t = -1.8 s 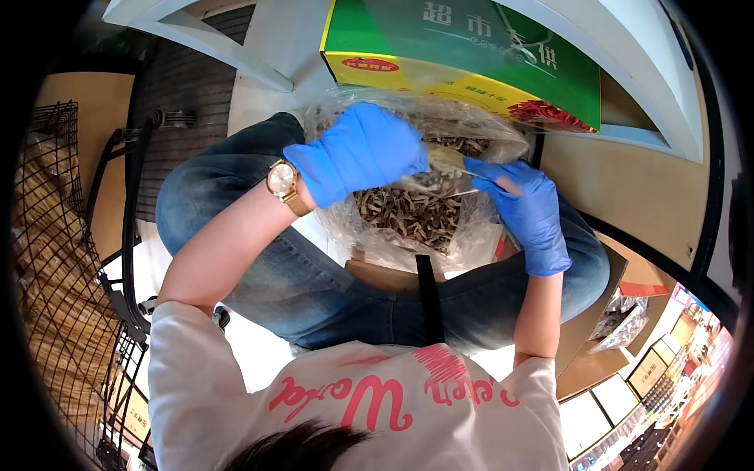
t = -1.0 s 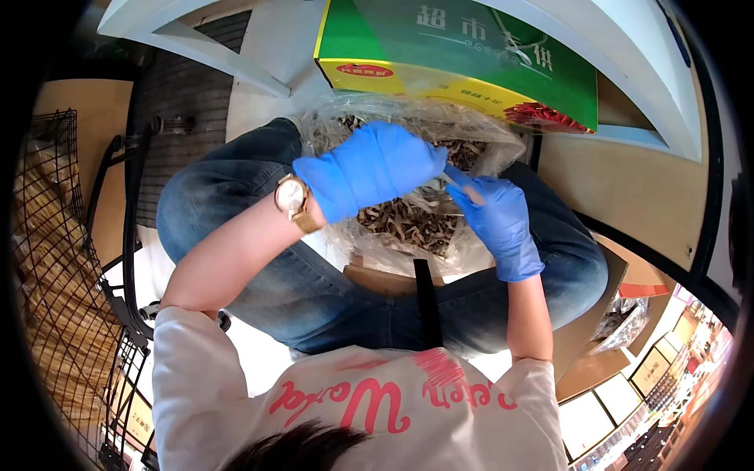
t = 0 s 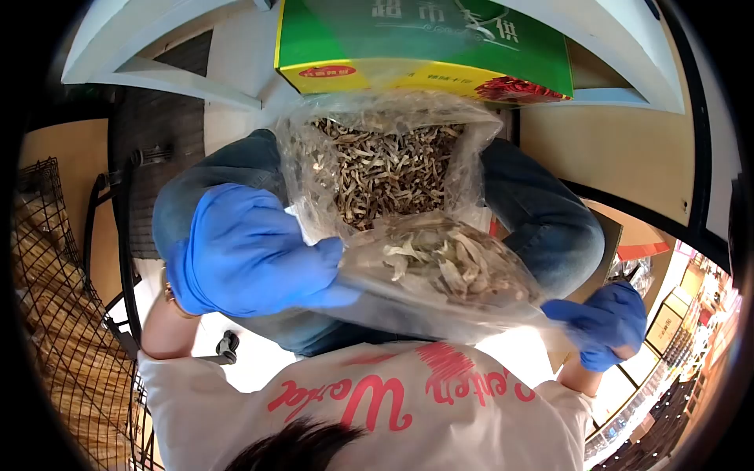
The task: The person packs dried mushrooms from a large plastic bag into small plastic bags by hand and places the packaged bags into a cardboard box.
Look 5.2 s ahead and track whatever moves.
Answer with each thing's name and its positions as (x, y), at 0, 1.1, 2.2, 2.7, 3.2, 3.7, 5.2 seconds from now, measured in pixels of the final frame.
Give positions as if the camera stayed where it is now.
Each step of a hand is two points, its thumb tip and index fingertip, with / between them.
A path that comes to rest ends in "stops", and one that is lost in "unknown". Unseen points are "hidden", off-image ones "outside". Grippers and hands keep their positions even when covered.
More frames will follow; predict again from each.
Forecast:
small clear zip bag for mushrooms: (438, 273) (518, 153) (624, 293) (611, 274) (622, 294) stops
small clear zip bag for mushrooms: hidden hidden hidden hidden hidden (433, 54) (435, 180)
left hand: (320, 291)/(326, 249) (468, 175)/(465, 161) (437, 175)/(447, 153) (492, 208)/(497, 182) (352, 96)/(350, 60) (397, 77)/(380, 74) (430, 232)/(421, 229)
right hand: (558, 323)/(569, 311) (522, 245)/(550, 202) (594, 317)/(627, 318) (575, 288)/(611, 282) (585, 334)/(598, 323) (444, 266)/(455, 222) (429, 248)/(427, 226)

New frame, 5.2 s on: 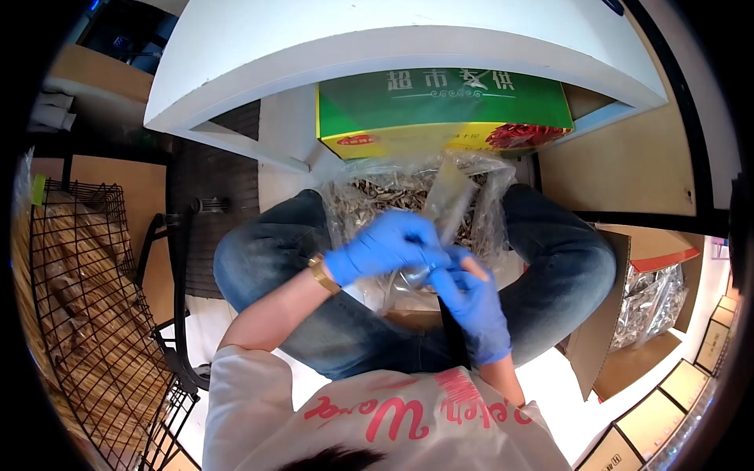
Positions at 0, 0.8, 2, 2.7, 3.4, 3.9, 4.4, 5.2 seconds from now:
small clear zip bag for mushrooms: (438, 218) (448, 255) (418, 223) (431, 224) (441, 267) (427, 286) (414, 251) (408, 240)
left hand: (437, 260)/(430, 258) (451, 293)/(435, 289) (435, 293)/(421, 295) (452, 318)/(449, 311) (438, 265)/(428, 240) (433, 281)/(410, 264) (433, 326)/(446, 318) (432, 311)/(476, 272)
right hand: (436, 272)/(436, 256) (463, 289)/(458, 291) (454, 282)/(431, 257) (480, 231)/(444, 213) (444, 298)/(438, 285) (464, 299)/(438, 296) (440, 295)/(445, 246) (399, 290)/(392, 265)

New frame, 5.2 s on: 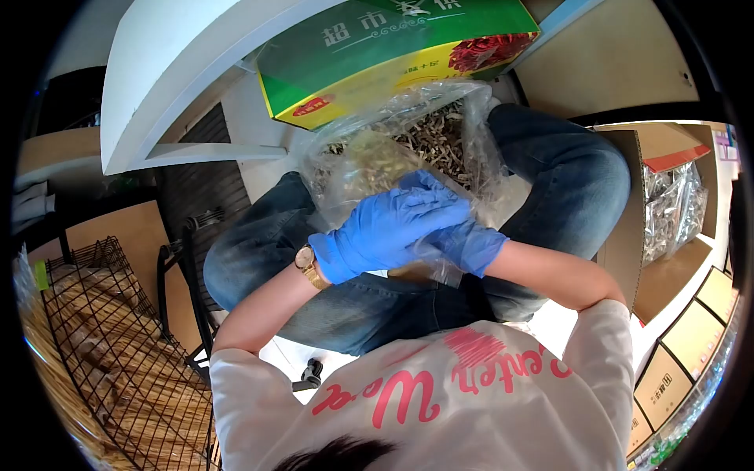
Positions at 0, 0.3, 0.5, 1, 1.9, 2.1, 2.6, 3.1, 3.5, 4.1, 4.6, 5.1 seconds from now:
small clear zip bag for mushrooms: (383, 188) (386, 214) (387, 167) (301, 145) (375, 192) (374, 185) (339, 171) (357, 180) (357, 188) (355, 186) (362, 185) (367, 182)
handful of dried mushrooms: hidden hidden hidden hidden hidden hidden (412, 169) (489, 150) (468, 131) (412, 169) (405, 173) (382, 185)
left hand: (429, 260)/(464, 204) (386, 225)/(401, 185) (353, 197)/(357, 154) (275, 179)/(258, 142) (372, 243)/(370, 182) (373, 228)/(364, 177) (338, 201)/(320, 162) (366, 201)/(347, 163) (385, 215)/(366, 159) stops
right hand: (392, 245)/(377, 220) (417, 260)/(395, 241) (473, 107)/(447, 103) (405, 179)/(406, 142) (407, 153)/(402, 143) (407, 154)/(397, 136) (422, 167)/(436, 146) (477, 169)/(518, 135) (454, 154)/(486, 125) (400, 210)/(433, 150) (403, 199)/(410, 147) (419, 208)/(403, 178)

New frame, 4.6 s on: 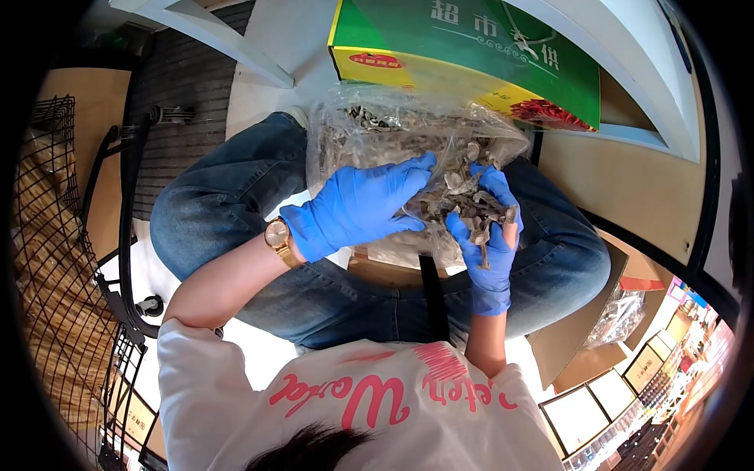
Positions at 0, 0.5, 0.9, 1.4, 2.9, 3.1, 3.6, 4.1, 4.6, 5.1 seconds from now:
small clear zip bag for mushrooms: (412, 183) (426, 185) (447, 190) (451, 201) (382, 188) (366, 176) (370, 157) (379, 154) (379, 153) (396, 174)
handful of dried mushrooms: (465, 198) (440, 197) (438, 195) (437, 198) (369, 177) (364, 156) (363, 139) (369, 149) (368, 156) hidden
handful of dried mushrooms: hidden hidden hidden hidden hidden hidden hidden hidden (451, 164) (491, 191)
left hand: (416, 224)/(432, 167) (417, 224)/(436, 166) (427, 234)/(443, 181) (409, 222)/(416, 173) (342, 164)/(322, 170) (328, 146)/(311, 154) (326, 138)/(308, 143) (350, 144)/(339, 132) (342, 137)/(381, 107) (374, 178)/(398, 133)
right hand: (447, 219)/(486, 179) (477, 246)/(481, 212) (516, 212)/(520, 192) (500, 205)/(501, 195) (481, 163)/(468, 163) (416, 178)/(433, 153) (399, 179)/(403, 156) (410, 180)/(409, 166) (426, 182)/(434, 159) (439, 198)/(466, 157)

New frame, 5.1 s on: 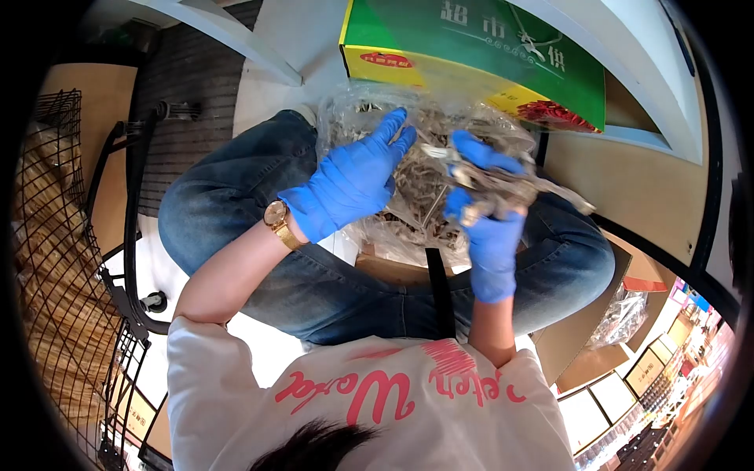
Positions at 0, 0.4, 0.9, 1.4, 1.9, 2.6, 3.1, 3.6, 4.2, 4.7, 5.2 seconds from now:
handful of dried mushrooms: (501, 188) (428, 178) hidden hidden hidden hidden hidden hidden hidden hidden hidden
handful of dried mushrooms: hidden hidden hidden hidden hidden hidden (452, 176) (513, 199) (458, 188) (415, 176) hidden
left hand: (385, 174)/(409, 131) (381, 173)/(406, 129) (375, 177)/(404, 133) (364, 171)/(396, 128) (367, 165)/(402, 123) (363, 165)/(394, 124) (365, 164)/(398, 128) (368, 165)/(399, 125) (397, 188)/(422, 134) (385, 181)/(414, 129) (351, 167)/(382, 118)
right hand: (449, 195)/(476, 155) (432, 221)/(408, 178) (481, 210)/(458, 179) (428, 228)/(435, 187) (433, 229)/(437, 198) (450, 203)/(444, 194) (446, 200)/(445, 182) (491, 215)/(506, 192) (449, 211)/(448, 177) (443, 226)/(427, 203) (448, 165)/(460, 143)

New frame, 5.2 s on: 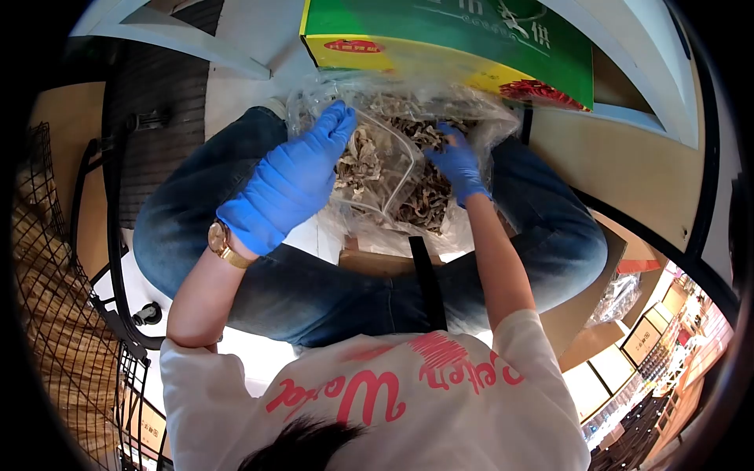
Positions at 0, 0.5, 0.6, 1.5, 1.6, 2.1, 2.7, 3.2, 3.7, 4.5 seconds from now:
small clear zip bag for mushrooms: (372, 165) (376, 154) (373, 155) (378, 165) (379, 168) (392, 175) (405, 171) (419, 163) (410, 170) (390, 161)
handful of dried mushrooms: hidden hidden hidden (454, 135) (466, 141) (499, 174) (425, 137) hidden hidden hidden
left hand: (321, 169)/(349, 114) (321, 155)/(350, 110) (323, 166)/(349, 112) (334, 163)/(360, 120) (333, 162)/(360, 125) (357, 167)/(372, 134) (389, 145)/(389, 142) (381, 138)/(375, 140) (376, 183)/(378, 179) (361, 188)/(361, 185)
right hand: (428, 150)/(440, 126) (423, 147)/(449, 123) (424, 151)/(447, 130) (434, 148)/(442, 135) (440, 152)/(448, 138) (452, 182)/(477, 139) (422, 185)/(410, 149) (472, 166)/(467, 141) (463, 173)/(464, 155) (424, 97)/(418, 105)

